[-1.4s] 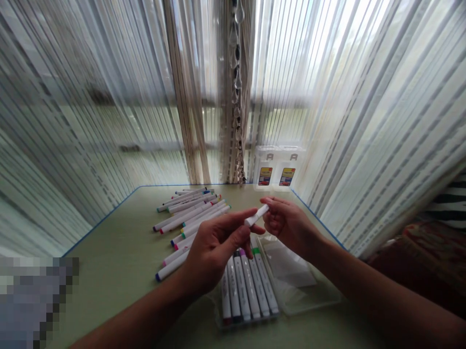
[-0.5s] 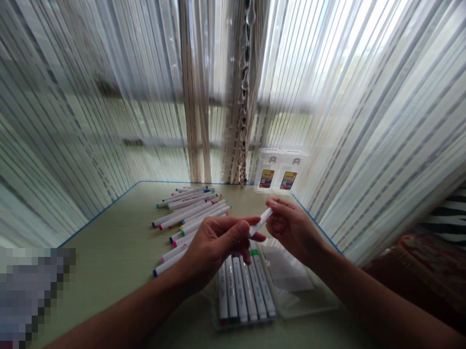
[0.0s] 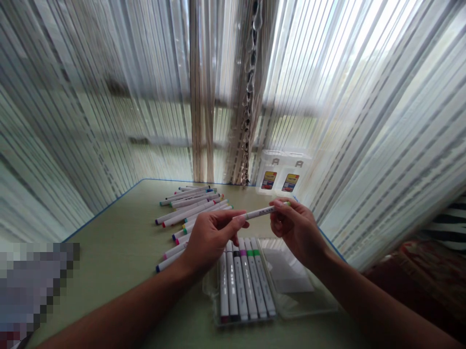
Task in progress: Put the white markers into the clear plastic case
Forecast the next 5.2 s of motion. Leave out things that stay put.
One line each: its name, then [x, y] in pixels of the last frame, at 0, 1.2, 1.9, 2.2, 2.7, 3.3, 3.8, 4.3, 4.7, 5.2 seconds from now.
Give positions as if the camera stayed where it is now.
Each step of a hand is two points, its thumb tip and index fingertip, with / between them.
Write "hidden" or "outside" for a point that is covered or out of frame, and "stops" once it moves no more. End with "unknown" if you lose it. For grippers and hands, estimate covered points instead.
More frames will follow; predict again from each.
white marker with lime-green end: [260, 212] [256, 226] [252, 224] [248, 219] [247, 214] [251, 207] [254, 209] [252, 220] [253, 230] [249, 217]
left hand: [247, 219]/[249, 214] [252, 227]/[257, 225] [243, 216]/[247, 221] [234, 210]/[239, 216] [228, 206]/[231, 211] [230, 207]/[240, 204] [237, 210]/[241, 207] [248, 223]/[245, 219] [252, 230]/[257, 230] [236, 213]/[241, 212]
right hand: [274, 202]/[274, 207] [250, 234]/[253, 229] [254, 226]/[251, 225] [261, 220]/[252, 216] [268, 215]/[256, 209] [275, 201]/[268, 203] [277, 201]/[271, 205] [255, 225]/[258, 222] [251, 233]/[256, 231] [256, 221]/[254, 219]

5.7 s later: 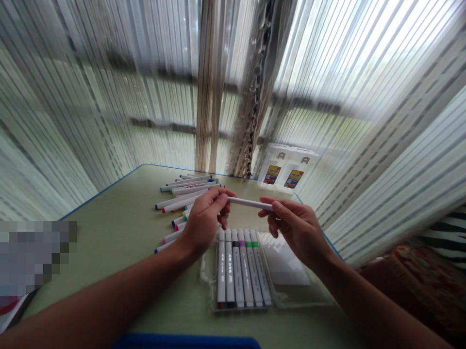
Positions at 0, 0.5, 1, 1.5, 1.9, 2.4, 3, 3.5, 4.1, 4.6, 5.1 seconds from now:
white marker with lime-green end: [250, 203] [255, 200] [261, 203] [255, 206] [257, 220] [251, 211] [248, 205] [254, 202] [257, 203] [256, 216] [254, 217]
left hand: [230, 196]/[235, 197] [237, 199]/[249, 196] [251, 212]/[260, 199] [246, 205]/[247, 203] [255, 219]/[256, 224] [239, 199]/[243, 206] [229, 192]/[233, 198] [237, 195]/[245, 198] [244, 203]/[249, 201] [253, 216]/[248, 215] [254, 217]/[255, 220]
right hand: [273, 203]/[262, 200] [283, 194]/[274, 196] [283, 193]/[277, 197] [270, 204]/[266, 203] [253, 226]/[254, 224] [258, 217]/[253, 213] [273, 207]/[260, 201] [279, 195]/[269, 197] [280, 195]/[272, 199] [256, 220]/[262, 220] [255, 224]/[261, 224]

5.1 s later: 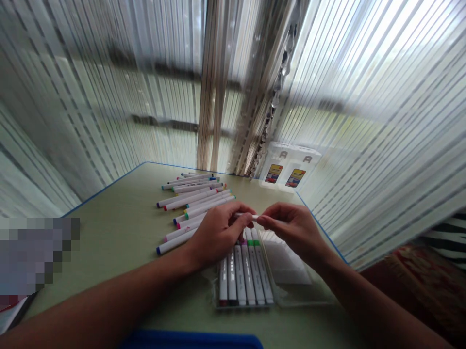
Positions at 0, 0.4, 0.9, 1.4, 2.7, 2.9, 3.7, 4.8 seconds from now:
white marker with lime-green end: [256, 217] [252, 207] [250, 201] [257, 201] [258, 214] [259, 221] [253, 210] [263, 201]
left hand: [255, 217]/[257, 219] [237, 197]/[239, 202] [226, 190]/[237, 194] [243, 200]/[255, 193] [255, 215]/[253, 213] [258, 220]/[257, 223] [240, 200]/[242, 203] [246, 205]/[256, 197]
right hand: [256, 224]/[262, 224] [268, 207]/[261, 209] [275, 201]/[265, 199] [277, 197]/[271, 198] [260, 220]/[260, 213] [256, 226]/[257, 223] [264, 216]/[259, 211] [290, 190]/[279, 196]

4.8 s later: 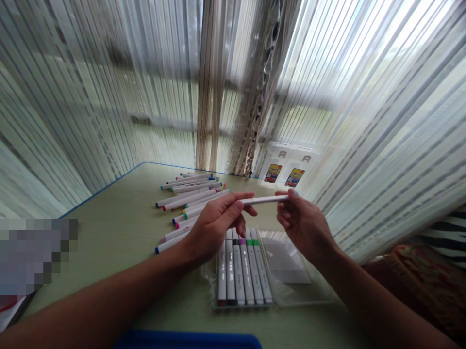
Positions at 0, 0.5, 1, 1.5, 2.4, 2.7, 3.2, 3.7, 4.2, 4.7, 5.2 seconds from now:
white marker with lime-green end: [262, 200] [261, 202] [256, 210] [256, 220] [258, 207] [257, 200] [258, 195] [254, 195] [250, 197] [246, 200] [254, 213]
left hand: [245, 204]/[255, 196] [246, 204]/[251, 202] [253, 211]/[247, 211] [257, 224]/[252, 225] [243, 200]/[245, 208] [238, 193]/[240, 196] [237, 196]/[240, 190] [235, 192]/[236, 187] [234, 191]/[233, 188] [231, 187]/[231, 181] [253, 212]/[256, 201]
right hand: [289, 189]/[278, 194] [285, 192]/[277, 197] [268, 209]/[266, 209] [256, 225]/[262, 221] [278, 199]/[265, 202] [282, 195]/[272, 197] [287, 193]/[278, 192] [281, 196]/[272, 195] [277, 201]/[269, 199] [264, 212]/[257, 208] [253, 224]/[247, 217]

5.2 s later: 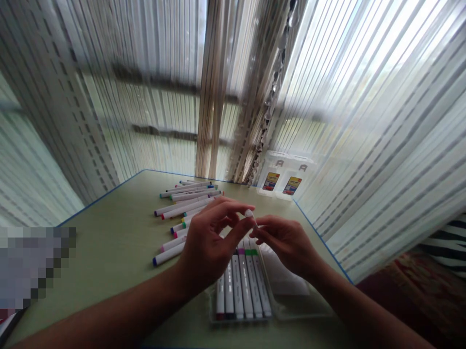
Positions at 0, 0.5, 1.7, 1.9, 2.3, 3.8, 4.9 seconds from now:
white marker with lime-green end: [253, 223] [265, 239] [261, 244] [260, 246] [275, 215] [267, 256] [268, 262]
left hand: [252, 222]/[255, 211] [270, 250]/[277, 235] [253, 241]/[255, 237] [255, 242]/[256, 239] [252, 226]/[250, 223] [287, 320]/[281, 311] [292, 330]/[276, 319]
right hand: [253, 234]/[246, 227] [255, 236]/[250, 231] [265, 259]/[265, 240] [265, 261]/[266, 242] [284, 215]/[287, 214] [263, 246]/[261, 239] [264, 251]/[262, 247]

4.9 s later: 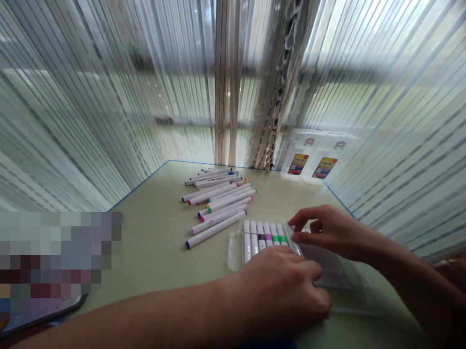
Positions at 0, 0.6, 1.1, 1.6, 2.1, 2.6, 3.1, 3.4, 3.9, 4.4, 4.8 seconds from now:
white marker with lime-green end: [296, 247] [297, 247] [298, 251] [299, 249] [296, 254] [293, 259] stops
white marker with colored end: [213, 170] [213, 170] [213, 170] [213, 170] [213, 170] [213, 170] [214, 167] [215, 166] [215, 164] [224, 160] [233, 155]
left hand: [328, 316]/[308, 303] [321, 305]/[308, 303] [327, 311]/[310, 300] [322, 310]/[308, 298] [332, 324]/[314, 291] [245, 179]/[248, 181] [219, 169]/[218, 164] [219, 172]/[220, 168] [220, 171]/[220, 167] unknown
right hand: [291, 236]/[289, 232] [292, 237]/[289, 230] [294, 235]/[289, 230] [292, 237]/[288, 230] [293, 228]/[290, 224] [292, 207]/[294, 219] [279, 186]/[279, 196] [286, 190]/[285, 199] [284, 195]/[282, 203] stops

